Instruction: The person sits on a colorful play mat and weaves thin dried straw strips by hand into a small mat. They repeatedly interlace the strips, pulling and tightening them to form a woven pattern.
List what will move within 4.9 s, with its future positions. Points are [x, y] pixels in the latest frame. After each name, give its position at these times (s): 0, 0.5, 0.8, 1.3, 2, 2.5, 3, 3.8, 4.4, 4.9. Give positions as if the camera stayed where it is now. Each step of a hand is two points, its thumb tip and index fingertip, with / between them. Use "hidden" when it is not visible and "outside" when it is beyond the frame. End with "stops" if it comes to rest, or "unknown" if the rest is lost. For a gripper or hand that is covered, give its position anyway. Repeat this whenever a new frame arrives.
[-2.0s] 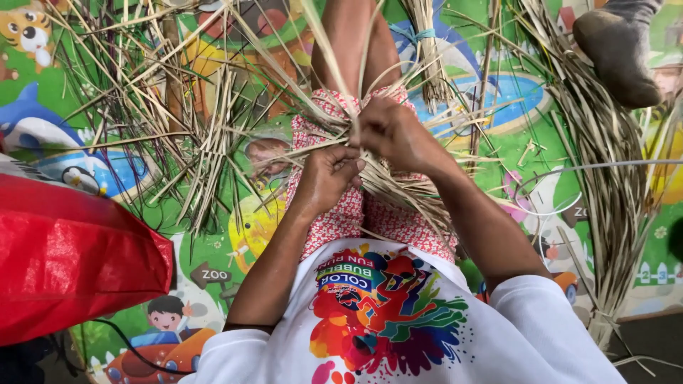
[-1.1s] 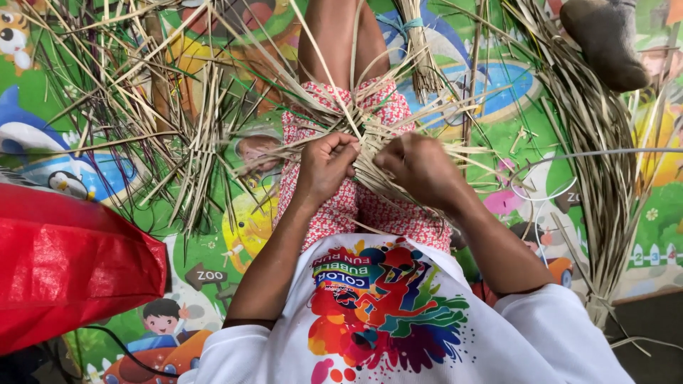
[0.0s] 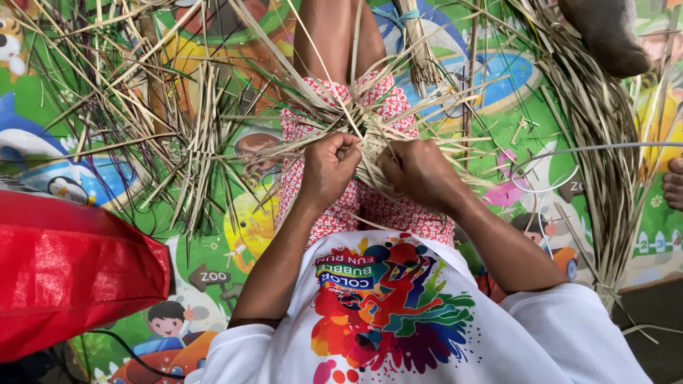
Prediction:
partly woven straw mat: [370, 143] [372, 143] [372, 142] [369, 150] [368, 143] [368, 140] [366, 143] [364, 136] [353, 143] [355, 141]
left hand: [357, 151]/[361, 148] [357, 151]/[363, 147] [355, 148]/[360, 144] [361, 144]/[358, 142] [360, 146]/[358, 153] [355, 142]/[351, 158] [356, 144]/[338, 164] [357, 135]/[354, 126] [331, 151]/[334, 142] [342, 144]/[341, 140]
right hand: [384, 163]/[389, 177] [383, 170]/[398, 175] [385, 160]/[396, 176] [361, 111]/[358, 123] [379, 160]/[383, 154] [379, 159]/[393, 153] [375, 87]/[410, 30] [342, 202]/[373, 128] [341, 184]/[371, 130] [336, 181]/[370, 126]

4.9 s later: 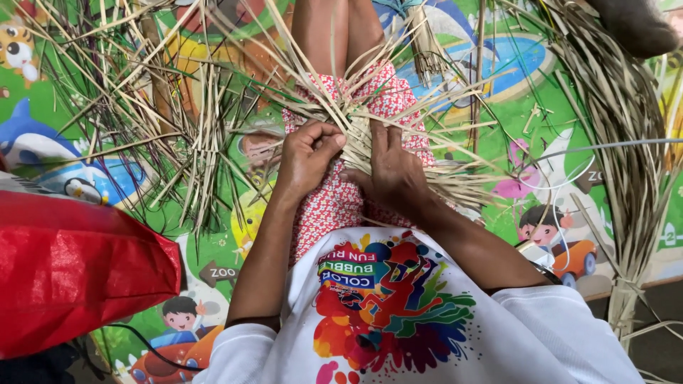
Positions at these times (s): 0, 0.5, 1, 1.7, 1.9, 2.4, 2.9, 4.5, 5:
partly woven straw mat: [357, 134] [357, 136] [351, 132] [350, 132] [352, 135] [359, 141] [362, 141] [359, 132] [364, 119]
left hand: [344, 138]/[343, 134] [340, 144]/[340, 150] [335, 132]/[331, 133] [338, 146]/[333, 136] [338, 145]/[338, 140] [345, 146]/[348, 147] [368, 148]/[358, 167] [357, 132]/[338, 157] [360, 126]/[347, 141]
right hand: [339, 176]/[373, 119] [343, 173]/[375, 119] [337, 171]/[373, 112] [346, 159]/[357, 156] [356, 162]/[359, 162] [368, 175]/[371, 175] [407, 180]/[400, 187] unknown

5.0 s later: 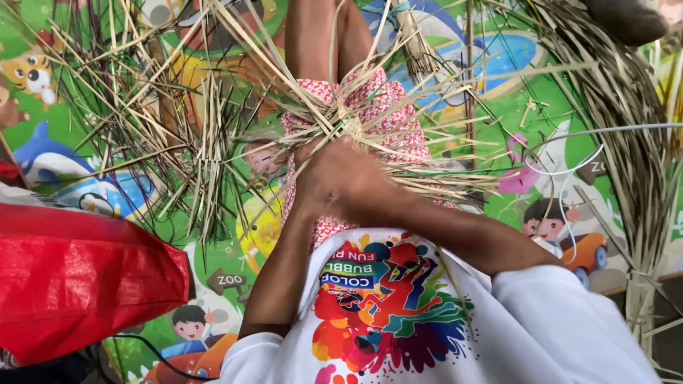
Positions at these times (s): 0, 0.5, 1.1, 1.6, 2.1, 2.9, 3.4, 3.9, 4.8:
left hand: [349, 135]/[338, 150] [342, 208]/[337, 220] [330, 165]/[325, 164] [328, 155]/[333, 157] [324, 145]/[323, 143] [330, 142]/[320, 133] [330, 150]/[322, 146] [326, 145]/[321, 142] [331, 142]/[331, 142]
right hand: [311, 195]/[310, 173] [336, 175]/[353, 131] [339, 176]/[351, 146] [337, 175]/[349, 144] [335, 164]/[351, 122] [334, 159]/[353, 115] [335, 160]/[353, 116] [332, 162]/[348, 118] [339, 163]/[354, 114]

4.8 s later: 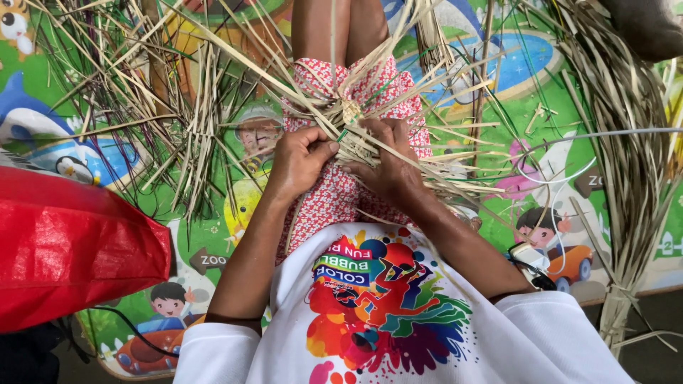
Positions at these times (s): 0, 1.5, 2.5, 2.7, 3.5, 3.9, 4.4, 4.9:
partly woven straw mat: [352, 130] [362, 124] [362, 124] [366, 126] [367, 140] [362, 151] [353, 157] [357, 130]
left hand: [336, 144]/[336, 144] [349, 139]/[352, 136] [351, 130]/[349, 140] [354, 129]/[358, 141] [359, 138]/[349, 150] [350, 156]/[353, 166] [332, 176]/[327, 191] [341, 108]/[334, 131]
right hand: [342, 168]/[364, 119] [372, 154]/[380, 158] [371, 165]/[371, 161] [382, 153]/[381, 151] [363, 113]/[353, 125] [360, 177]/[380, 172] [370, 209]/[376, 211] [499, 149]/[522, 152]

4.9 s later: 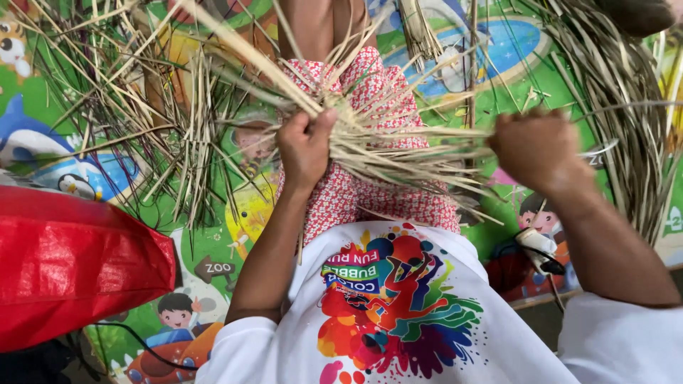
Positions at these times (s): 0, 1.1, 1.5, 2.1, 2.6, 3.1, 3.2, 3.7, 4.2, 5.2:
partly woven straw mat: [348, 133] [350, 122] [346, 121] [337, 123] [344, 122] [339, 121] [340, 123] [343, 129] [340, 127] [347, 128]
left hand: [331, 113]/[325, 136] [334, 119]/[331, 123] [334, 124]/[336, 124] [321, 128]/[327, 127] [336, 146]/[328, 134] [334, 138]/[327, 133] [329, 136]/[329, 137] [351, 137]/[347, 142] [354, 157]/[354, 153] [356, 135]/[350, 144]
right hand: [489, 141]/[513, 142] [341, 150]/[358, 107] [335, 151]/[351, 107] [321, 133]/[320, 114] [355, 155]/[365, 151] [354, 156]/[357, 160] [353, 165]/[354, 167] [370, 182]/[367, 185] [363, 141]/[359, 139] [251, 326]/[213, 363]

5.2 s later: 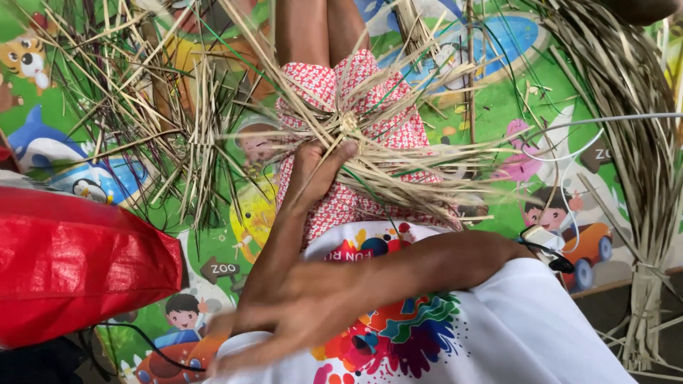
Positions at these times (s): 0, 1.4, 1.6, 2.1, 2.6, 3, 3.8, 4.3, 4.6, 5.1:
partly woven straw mat: [350, 137] [338, 134] [340, 135] [342, 134] [342, 122] [352, 140] [362, 135] [355, 141] [349, 132] [357, 134]
left hand: [359, 143]/[354, 152] [323, 150]/[319, 141] [328, 151]/[328, 145] [329, 152]/[331, 149] [335, 151]/[343, 145] [333, 153]/[337, 151] [348, 144]/[351, 146] [347, 141]/[334, 166] [347, 141]/[350, 151] [342, 143]/[343, 148]
right hand: [256, 331]/[219, 367] [324, 173]/[344, 145] [325, 173]/[345, 146] [330, 180]/[339, 161] [329, 153]/[332, 151] [353, 170]/[359, 178] [369, 159]/[371, 161] [346, 71]/[327, 97] [352, 149]/[356, 140] [369, 150]/[380, 153]

